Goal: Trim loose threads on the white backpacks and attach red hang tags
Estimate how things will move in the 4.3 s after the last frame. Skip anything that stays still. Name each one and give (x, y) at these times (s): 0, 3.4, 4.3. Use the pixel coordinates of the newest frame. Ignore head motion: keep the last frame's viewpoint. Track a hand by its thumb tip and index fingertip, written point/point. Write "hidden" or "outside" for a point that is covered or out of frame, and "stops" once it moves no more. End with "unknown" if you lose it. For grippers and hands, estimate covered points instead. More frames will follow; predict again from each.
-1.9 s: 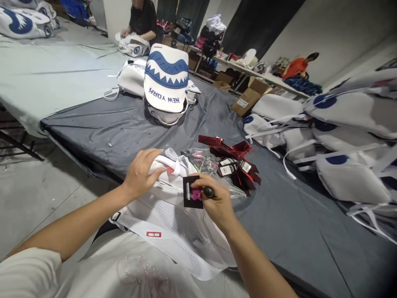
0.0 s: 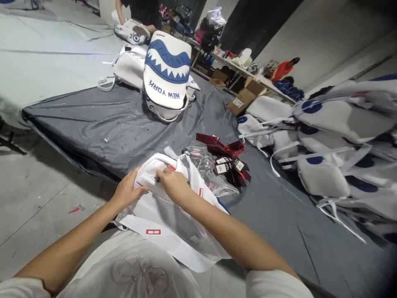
white shark-print backpack: (174, 209) (287, 206) (287, 206)
white shark-print backpack: (166, 74) (166, 74) (142, 170)
green and black thread trimmer: (159, 177) (204, 176) (182, 190)
left hand: (148, 186)/(142, 168) (86, 205)/(92, 198) (167, 227)/(176, 206)
right hand: (159, 178)/(157, 177) (201, 173)/(199, 162) (179, 185)/(184, 172)

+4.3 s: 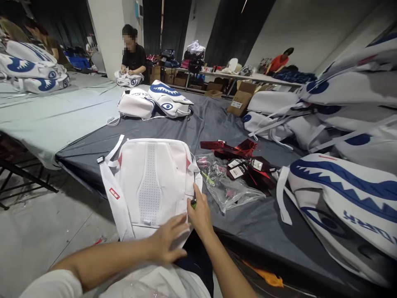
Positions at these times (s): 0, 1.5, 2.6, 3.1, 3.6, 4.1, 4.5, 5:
white shark-print backpack: (155, 189) (151, 180) (153, 176) (152, 184) (150, 187) (149, 194) (159, 198) (166, 208)
green and black thread trimmer: (194, 201) (192, 199) (192, 200) (191, 200) (189, 198) (189, 202) (196, 207) (208, 215)
left hand: (185, 246)/(189, 219) (180, 198)/(182, 196) (166, 188)/(167, 194) (179, 179)/(173, 175) (174, 174)/(169, 169) (171, 168)/(170, 162) (174, 194)/(168, 181) (187, 197)/(183, 187)
right hand: (189, 196)/(193, 182) (186, 197)/(191, 187) (186, 199)/(191, 187) (185, 198)/(190, 188) (184, 197)/(188, 187) (186, 199)/(188, 189) (186, 206)/(192, 192) (198, 213)/(205, 199)

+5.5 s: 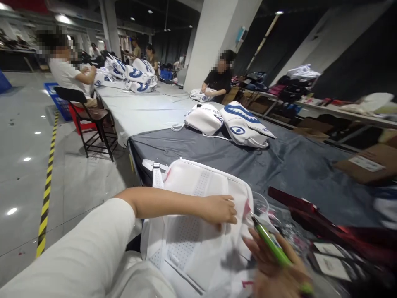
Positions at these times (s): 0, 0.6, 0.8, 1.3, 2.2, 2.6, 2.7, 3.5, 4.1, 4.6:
white shark-print backpack: (198, 228) (193, 208) (196, 205) (194, 201) (191, 200) (192, 200) (192, 200) (191, 208) (234, 236) (208, 267)
green and black thread trimmer: (256, 272) (259, 260) (252, 256) (253, 245) (248, 235) (249, 235) (250, 231) (234, 229) outside (225, 257)
left hand: (220, 223)/(226, 219) (221, 223)/(220, 222) (224, 224)/(219, 223) (223, 224)/(219, 224) (221, 223)/(219, 225) (221, 224)/(218, 225) (221, 224)/(218, 225) (215, 215)/(214, 216) (255, 246)/(234, 230) (219, 211)/(236, 200)

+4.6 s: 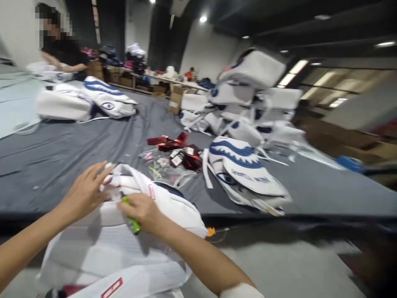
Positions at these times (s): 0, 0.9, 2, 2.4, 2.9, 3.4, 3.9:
white shark-print backpack: (121, 236) (127, 223) (135, 221) (138, 222) (128, 224) (126, 225) (124, 223)
green and black thread trimmer: (130, 214) (128, 205) (139, 182) (137, 184) (132, 189) (132, 193) (130, 196)
left hand: (112, 188)/(118, 170) (118, 187)/(125, 167) (122, 190)/(125, 165) (126, 191)/(128, 165) (124, 189)/(126, 167) stops
right hand: (129, 210)/(119, 206) (121, 201)/(119, 194) (134, 193)/(134, 173) (130, 190)/(133, 174) (124, 189)/(125, 191) (127, 197)/(123, 196) (127, 197)/(122, 197)

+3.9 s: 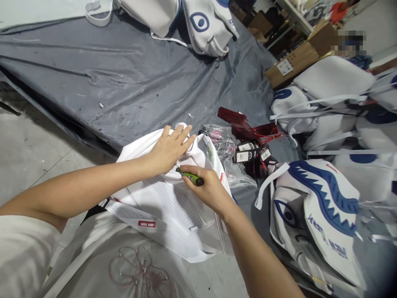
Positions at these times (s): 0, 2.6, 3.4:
green and black thread trimmer: (190, 176) (371, 245) outside
left hand: (177, 156)/(196, 136) (307, 155)/(312, 146) (277, 161)/(280, 153)
right hand: (186, 176)/(179, 170) (366, 230)/(352, 222) outside

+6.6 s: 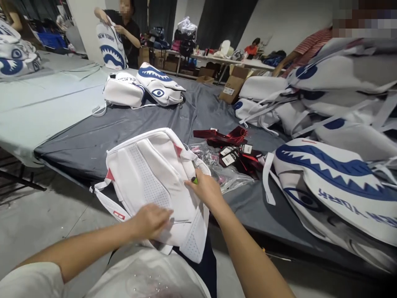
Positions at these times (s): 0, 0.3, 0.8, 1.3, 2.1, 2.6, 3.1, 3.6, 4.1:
white shark-print backpack: (158, 189) (160, 191) (173, 199) (172, 199) (166, 201) (165, 206) (162, 201) (163, 197) (164, 201)
green and black thread trimmer: (195, 180) (198, 188) (209, 190) (207, 195) (167, 203) (181, 181) (171, 170) stops
right hand: (189, 182)/(194, 178) (193, 192)/(193, 188) (199, 194)/(201, 193) (200, 194)/(204, 192) (172, 201)/(165, 194) (177, 181)/(174, 178) (171, 169)/(173, 171) (175, 166)/(177, 168) (169, 171)/(167, 168)

